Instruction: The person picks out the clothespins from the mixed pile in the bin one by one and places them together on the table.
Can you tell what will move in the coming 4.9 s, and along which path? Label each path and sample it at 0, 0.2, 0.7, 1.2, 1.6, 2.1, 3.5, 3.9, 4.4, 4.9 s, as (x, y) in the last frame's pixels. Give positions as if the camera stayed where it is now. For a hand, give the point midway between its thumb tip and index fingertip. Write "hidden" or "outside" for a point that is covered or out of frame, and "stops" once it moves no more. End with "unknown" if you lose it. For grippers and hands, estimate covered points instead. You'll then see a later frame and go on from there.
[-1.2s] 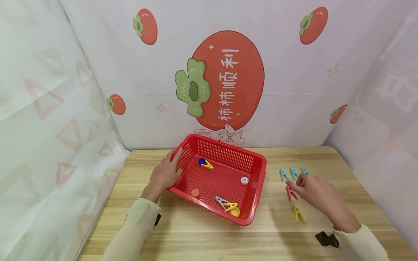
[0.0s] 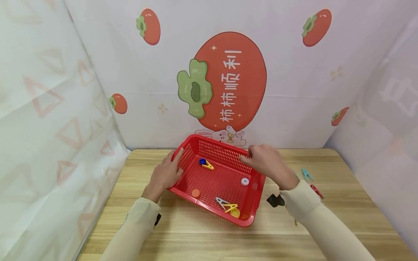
right hand: (245, 161) (236, 158) (226, 157) (216, 158) (212, 162) (208, 161) (207, 167) (206, 168) (208, 169) (209, 166)

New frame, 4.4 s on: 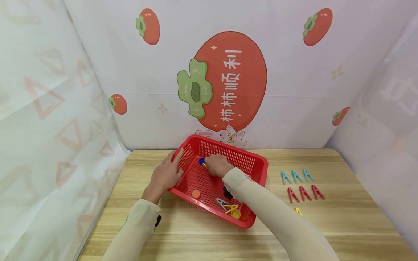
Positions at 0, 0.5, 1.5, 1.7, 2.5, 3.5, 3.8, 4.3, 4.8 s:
yellow clothespin: (205, 165) (208, 167) (211, 174) (212, 173) (212, 169) (226, 162) (234, 159) (249, 162) (264, 166)
right hand: (208, 169) (210, 166) (212, 169) (214, 169) (217, 172) (230, 169) (237, 164) (253, 168) (268, 174)

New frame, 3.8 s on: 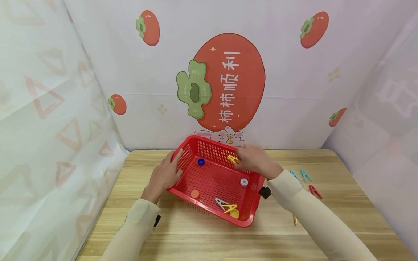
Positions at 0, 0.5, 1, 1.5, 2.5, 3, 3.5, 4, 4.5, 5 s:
yellow clothespin: (233, 159) (247, 162) (262, 166) (277, 176) (303, 204) (311, 211) stops
right hand: (236, 164) (251, 168) (266, 174) (281, 187) (306, 214) (315, 221) (315, 223) (315, 224) (319, 214) (300, 195)

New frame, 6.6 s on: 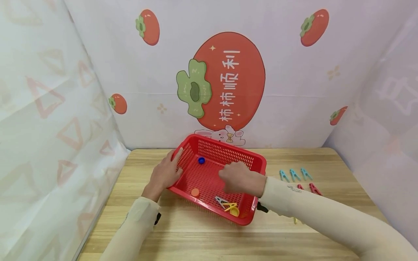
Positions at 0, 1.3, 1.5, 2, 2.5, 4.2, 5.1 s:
yellow clothespin: (231, 207) (231, 207) (231, 207) (229, 203) (228, 203) hidden (214, 180)
gray clothespin: (221, 202) hidden hidden (211, 193) stops
right hand: (226, 189) (219, 201) (219, 202) (217, 194) (221, 196) (217, 192) (219, 184)

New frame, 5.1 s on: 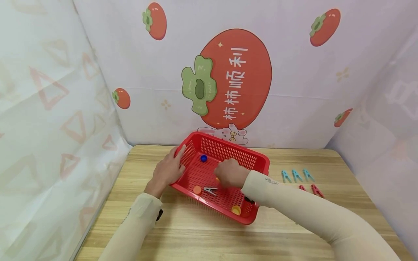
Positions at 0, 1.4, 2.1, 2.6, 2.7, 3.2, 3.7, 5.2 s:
yellow clothespin: (217, 178) (260, 168) (285, 173) (301, 180) (304, 181) (316, 190) (323, 196) (329, 210)
right hand: (222, 183) (263, 175) (290, 182) (307, 189) (310, 191) (323, 200) (329, 204) (332, 217)

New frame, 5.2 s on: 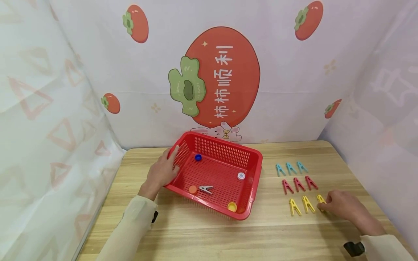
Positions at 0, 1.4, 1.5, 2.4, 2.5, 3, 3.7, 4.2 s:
right hand: (325, 208) (315, 178) (311, 176) (268, 164) (264, 163) (241, 160) (217, 166) (210, 176)

